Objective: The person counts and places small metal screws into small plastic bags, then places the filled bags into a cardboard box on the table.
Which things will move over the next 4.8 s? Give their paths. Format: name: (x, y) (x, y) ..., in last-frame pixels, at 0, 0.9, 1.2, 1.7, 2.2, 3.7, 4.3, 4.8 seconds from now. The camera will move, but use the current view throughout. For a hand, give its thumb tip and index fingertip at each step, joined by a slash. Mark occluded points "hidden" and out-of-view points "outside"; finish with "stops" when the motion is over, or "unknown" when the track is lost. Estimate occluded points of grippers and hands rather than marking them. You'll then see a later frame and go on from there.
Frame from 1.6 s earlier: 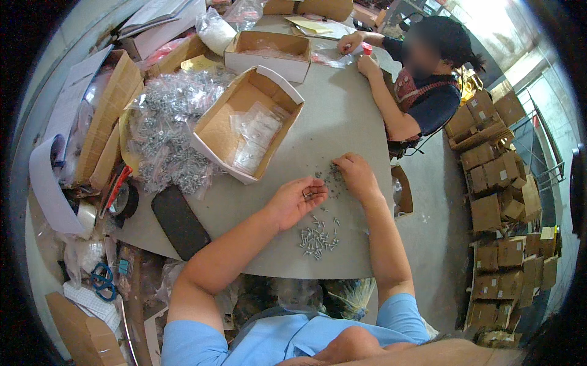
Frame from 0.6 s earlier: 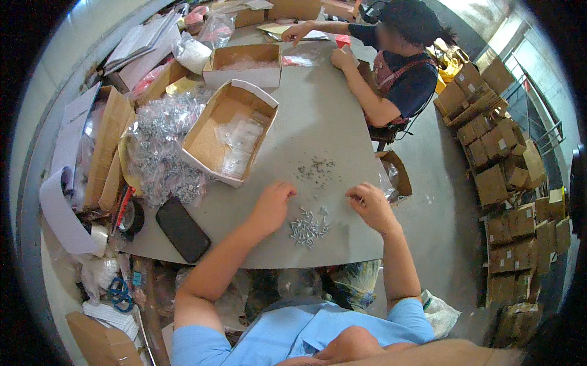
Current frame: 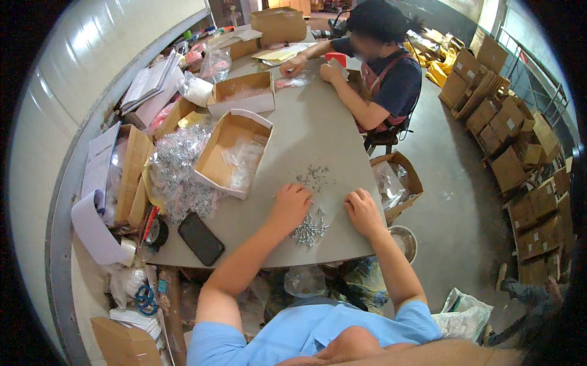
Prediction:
left hand: (309, 202)/(309, 197) (294, 209)/(294, 198) (307, 229)/(304, 212) (319, 237)/(314, 216) (260, 173)/(258, 164) (314, 228)/(305, 214) stops
right hand: (347, 205)/(349, 200) (326, 226)/(316, 212) (323, 221)/(313, 211) (323, 225)/(317, 213) (324, 221)/(323, 208) (289, 152)/(291, 149) (314, 152)/(322, 152) (275, 188)/(274, 170)

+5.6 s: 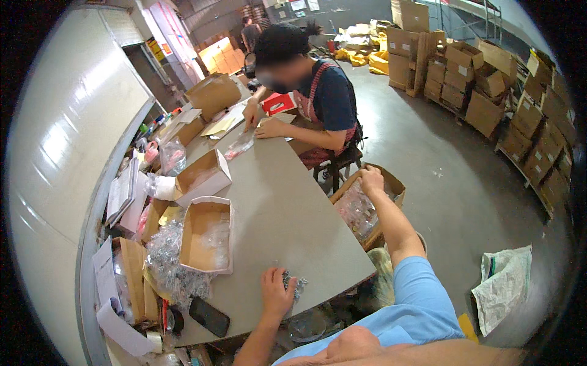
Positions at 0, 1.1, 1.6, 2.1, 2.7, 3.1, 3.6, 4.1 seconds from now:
small clear plastic bag: hidden hidden hidden (218, 231) (227, 272) (273, 338) (309, 344) hidden
left hand: (293, 281)/(282, 272) (293, 280)/(282, 272) (216, 232)/(214, 229) (215, 235)/(213, 235) (225, 264)/(223, 260) (269, 333)/(268, 330) (313, 344)/(310, 342) (336, 332)/(335, 326)
right hand: (358, 178)/(357, 175) (352, 186)/(351, 177) (374, 201)/(377, 200) (405, 234)/(408, 233) (344, 262)/(340, 254) (311, 285)/(304, 276) (312, 287)/(309, 279) (308, 302)/(305, 293)

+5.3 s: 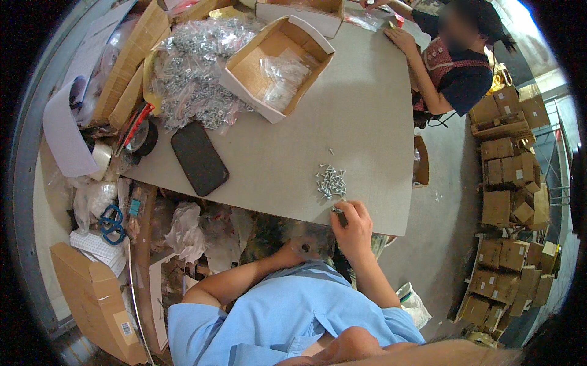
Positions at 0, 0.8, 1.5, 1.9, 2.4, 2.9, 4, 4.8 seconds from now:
small clear plastic bag: hidden hidden hidden hidden hidden hidden (307, 249) (298, 68)
left hand: (318, 257)/(313, 252) (318, 258)/(314, 253) (316, 258)/(312, 253) (318, 259)/(313, 252) (315, 257)/(313, 251) (313, 254)/(308, 249) (304, 238)/(302, 235) (291, 76)/(290, 75)
right hand: (333, 216)/(338, 206) (333, 218)/(337, 211) (322, 213)/(328, 206) (335, 196)/(342, 189) (327, 217)/(332, 214) (324, 230)/(328, 226) (315, 248)/(317, 242) (345, 216)/(350, 215)

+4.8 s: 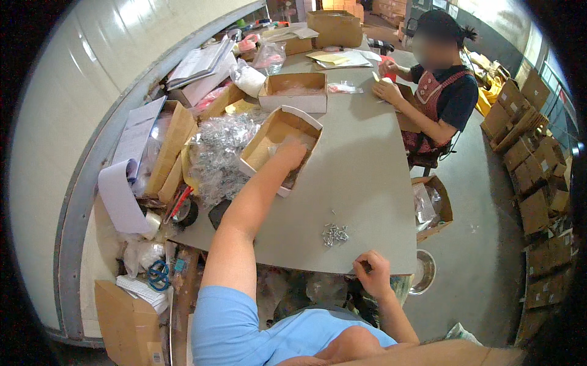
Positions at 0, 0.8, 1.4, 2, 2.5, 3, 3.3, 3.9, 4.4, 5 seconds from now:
small clear plastic bag: hidden (284, 150) (291, 223) (305, 305) hidden hidden hidden hidden hidden hidden
left hand: (298, 155)/(298, 153) (283, 144)/(280, 142) (289, 214)/(289, 212) (304, 302)/(303, 299) (334, 312)/(333, 299) (340, 312)/(339, 301) stops
right hand: (356, 264)/(359, 263) (354, 264)/(357, 261) (354, 248)/(355, 241) (351, 245)/(352, 234) (346, 269)/(344, 259) (348, 240)/(348, 230) (350, 249)/(351, 242) (344, 238)/(345, 232) (339, 251)/(335, 241) (340, 267)/(337, 260)

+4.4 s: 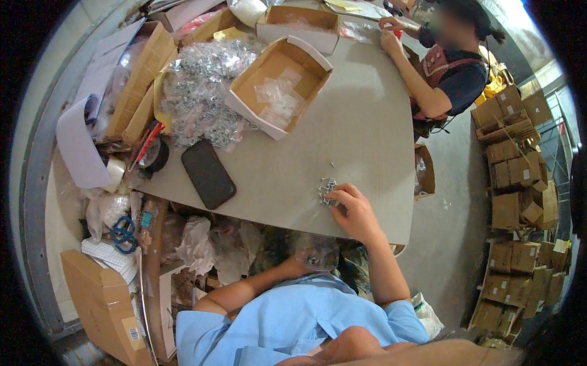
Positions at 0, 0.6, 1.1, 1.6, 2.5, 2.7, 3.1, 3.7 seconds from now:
small clear plastic bag: hidden hidden hidden hidden (309, 249) (309, 249) (263, 193) hidden
left hand: (323, 269)/(321, 259) (322, 270)/(318, 261) (320, 272)/(318, 262) (320, 267)/(314, 260) (302, 248)/(303, 238) (303, 245)/(303, 242) (251, 178)/(248, 178) (282, 100)/(283, 94)
right hand: (333, 210)/(329, 199) (332, 229)/(329, 220) (322, 220)/(322, 212) (321, 238)/(322, 233) (315, 254)/(318, 245) (315, 251)/(318, 244) (334, 238)/(338, 233) (346, 224)/(350, 224)

